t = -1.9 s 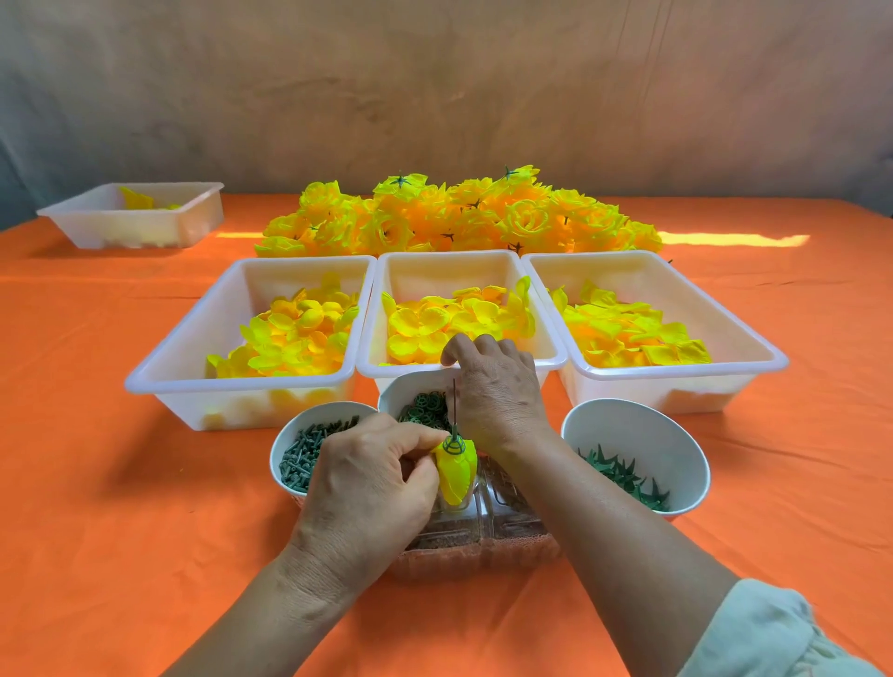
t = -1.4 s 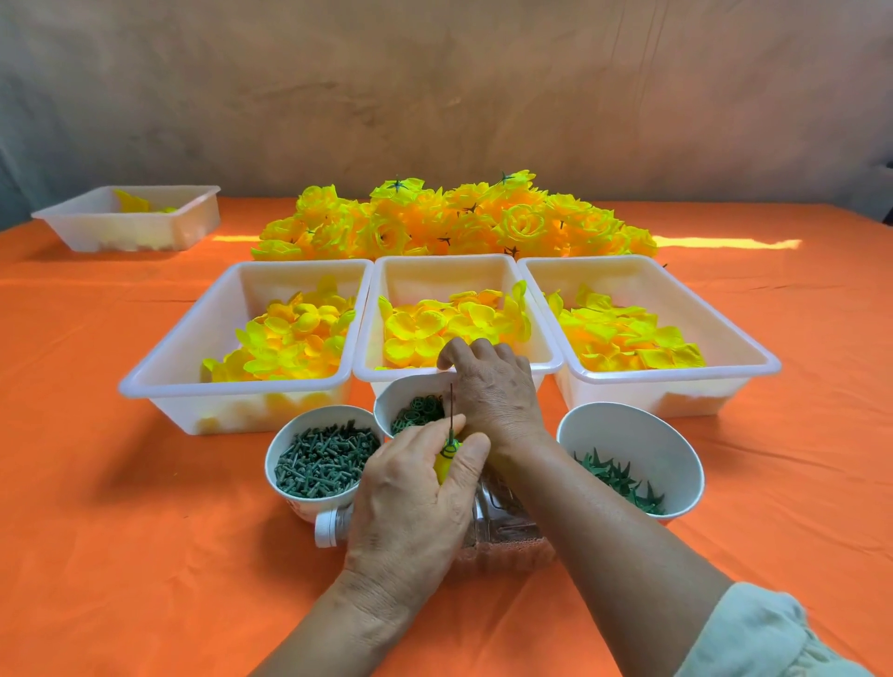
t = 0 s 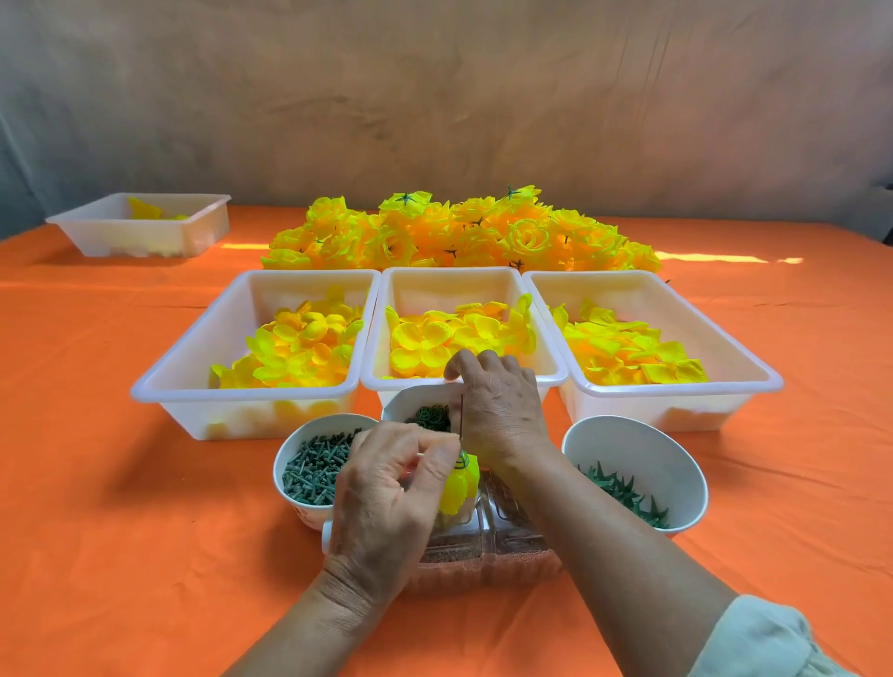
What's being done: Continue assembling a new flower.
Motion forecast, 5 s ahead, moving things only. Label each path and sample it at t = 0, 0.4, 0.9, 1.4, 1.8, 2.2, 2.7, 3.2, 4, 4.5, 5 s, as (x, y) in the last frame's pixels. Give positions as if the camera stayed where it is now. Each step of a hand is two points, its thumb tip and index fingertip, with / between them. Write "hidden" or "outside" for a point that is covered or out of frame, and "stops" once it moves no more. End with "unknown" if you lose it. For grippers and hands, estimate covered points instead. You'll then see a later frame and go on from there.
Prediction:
left hand: (455, 439)/(467, 443) (394, 352)/(395, 343) (384, 356)/(379, 361) (394, 353)/(387, 353) (389, 352)/(382, 354) (389, 351)/(384, 354) (446, 312)/(437, 312) (438, 329)/(433, 336) (438, 302)/(426, 341) (435, 313)/(427, 342) (439, 304)/(435, 341)
right hand: (456, 396)/(450, 368) (454, 395)/(447, 368) (477, 363)/(448, 360) (495, 314)/(486, 302) (477, 292)/(482, 293) (477, 316)/(484, 325) (470, 314)/(486, 326) (470, 311)/(486, 326) (460, 329)/(473, 340) (460, 327)/(473, 340) (469, 316)/(470, 333)

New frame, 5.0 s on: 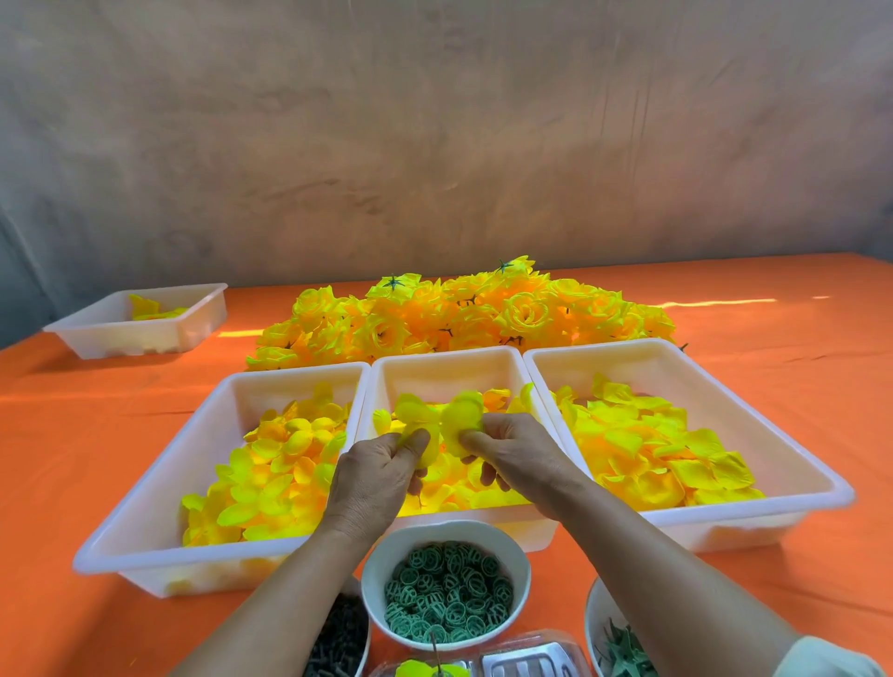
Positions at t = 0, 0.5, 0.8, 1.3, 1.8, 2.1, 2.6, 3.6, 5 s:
yellow rounded four-petal layer: (440, 424) (433, 431) (443, 428) (437, 425) (454, 437) (456, 441) (458, 437) (446, 435) (429, 654)
left hand: (424, 424)/(422, 466) (414, 432)/(421, 441) (384, 407)/(413, 422) (417, 445)/(399, 419) (422, 437)/(419, 455) (418, 423)/(421, 453) (439, 451)/(431, 450) (429, 424)/(422, 424) (423, 671)/(443, 610)
right hand: (460, 432)/(463, 455) (459, 430)/(477, 445) (480, 430)/(459, 411) (486, 431)/(467, 383) (454, 450)/(461, 393) (453, 449)/(456, 391) (458, 448)/(459, 380) (439, 425)/(443, 374) (449, 612)/(448, 591)

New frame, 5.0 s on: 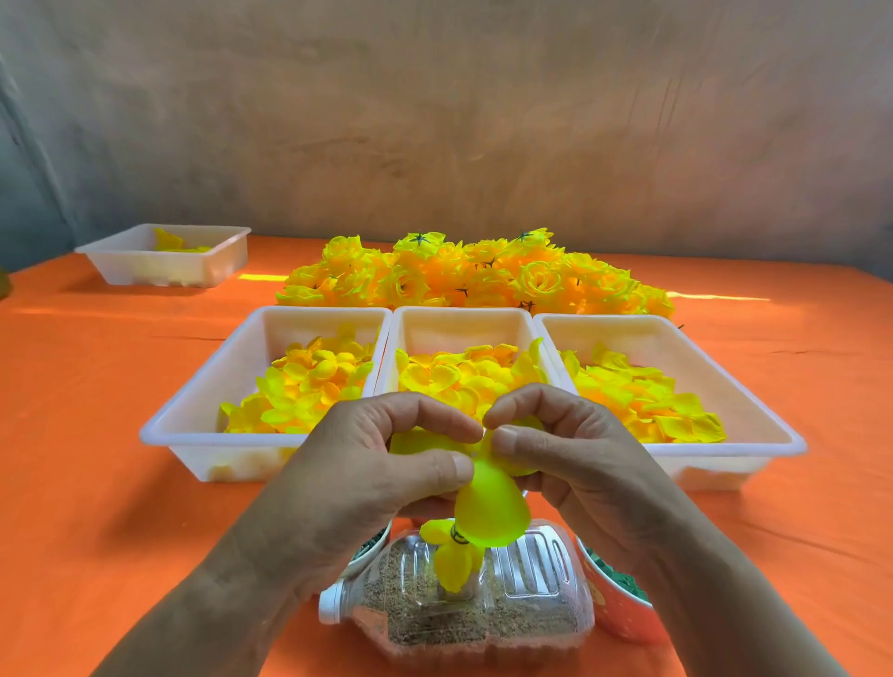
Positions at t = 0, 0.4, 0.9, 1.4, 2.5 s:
yellow rounded four-petal layer: (477, 468) (479, 488) (475, 484) (466, 488) (463, 537)
left hand: (476, 472)/(491, 438) (479, 496)/(493, 455) (471, 489)/(487, 453) (463, 495)/(477, 454) (455, 551)/(465, 516)
right hand: (491, 447)/(492, 431) (492, 466)/(492, 451) (485, 470)/(482, 450) (474, 473)/(476, 450) (463, 519)/(469, 510)

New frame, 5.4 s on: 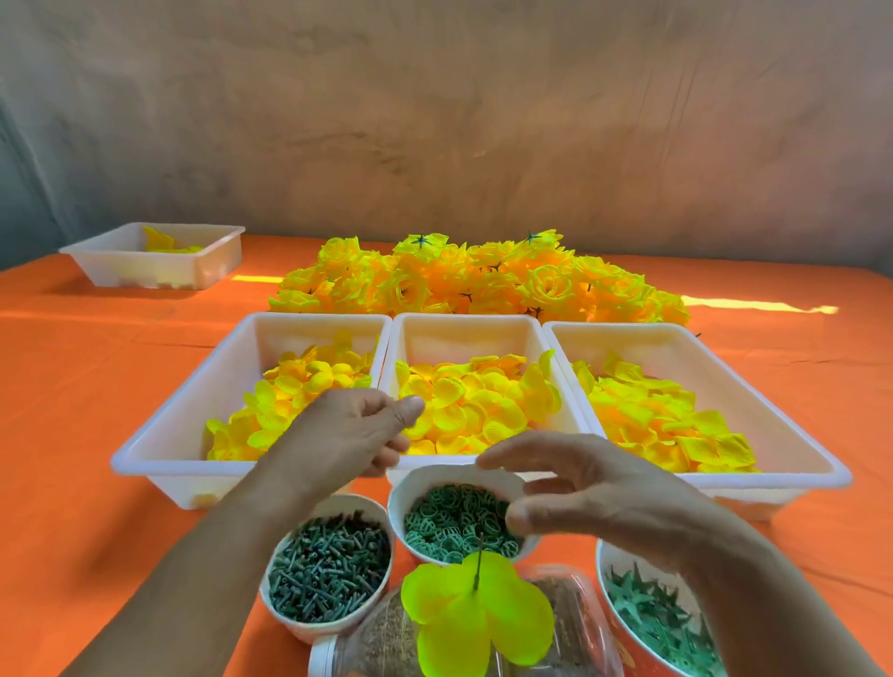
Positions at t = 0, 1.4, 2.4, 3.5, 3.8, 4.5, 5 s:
yellow rounded four-petal layer: hidden (463, 327) (477, 369) (480, 436) (479, 507) (476, 513) (478, 524)
left hand: (433, 402)/(414, 437) (391, 406)/(388, 364) (473, 338)/(488, 348) (505, 460)/(470, 353) (478, 507)/(456, 405) (475, 516)/(455, 422) (479, 534)/(469, 438)
right hand: (501, 525)/(472, 465) (462, 322)/(450, 314) (481, 349)/(465, 340) (480, 442)/(474, 364) (492, 522)/(483, 420) (488, 531)/(478, 439) (490, 543)/(476, 451)

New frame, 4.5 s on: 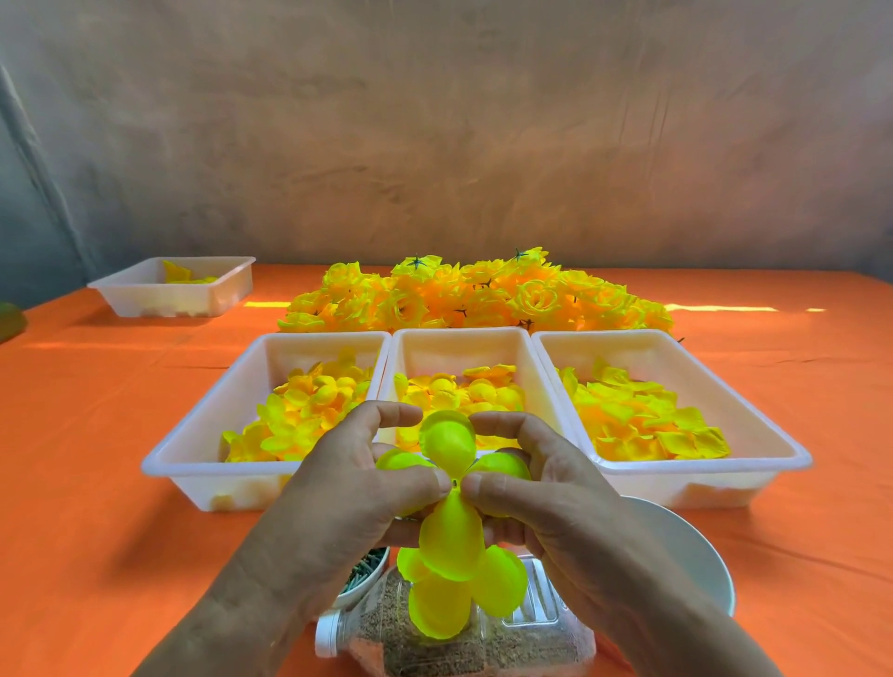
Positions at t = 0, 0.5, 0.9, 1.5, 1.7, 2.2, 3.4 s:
yellow rounded four-petal layer: (453, 486) (457, 496) (453, 497) (454, 500) (454, 503) (456, 542) (458, 568)
left hand: (451, 486)/(437, 413) (454, 500)/(450, 427) (453, 502)/(448, 433) (452, 504)/(452, 441) (452, 509)/(452, 446) (452, 543)/(458, 485) (452, 558)/(448, 504)
right hand: (460, 496)/(456, 426) (463, 506)/(454, 436) (459, 507)/(455, 434) (460, 503)/(458, 435) (463, 510)/(458, 440) (460, 518)/(462, 459) (464, 537)/(467, 504)

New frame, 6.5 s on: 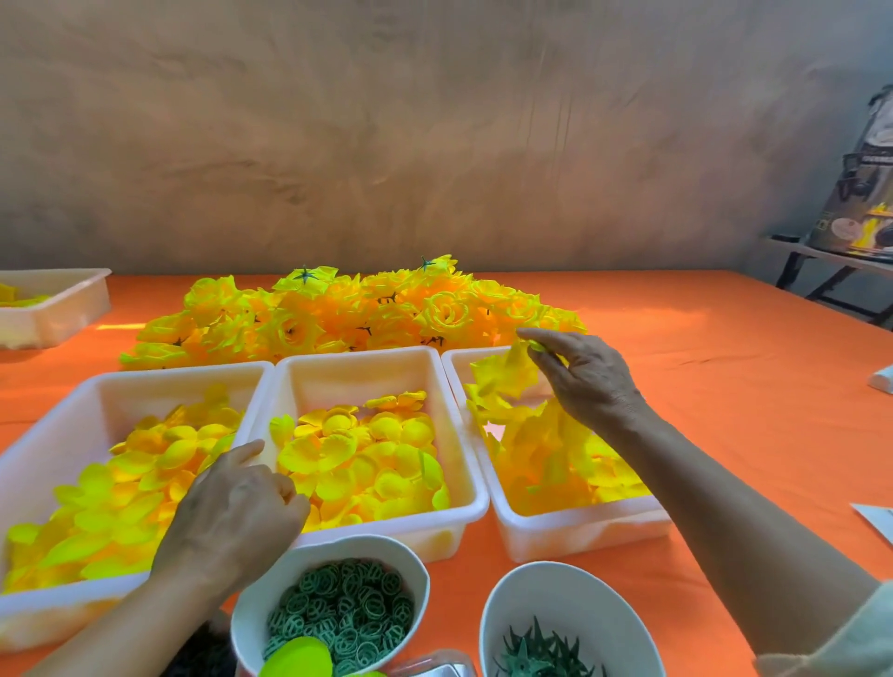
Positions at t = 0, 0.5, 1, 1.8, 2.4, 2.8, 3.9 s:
yellow pointed four-petal layer: hidden hidden (568, 358) (439, 422) (324, 576) outside outside

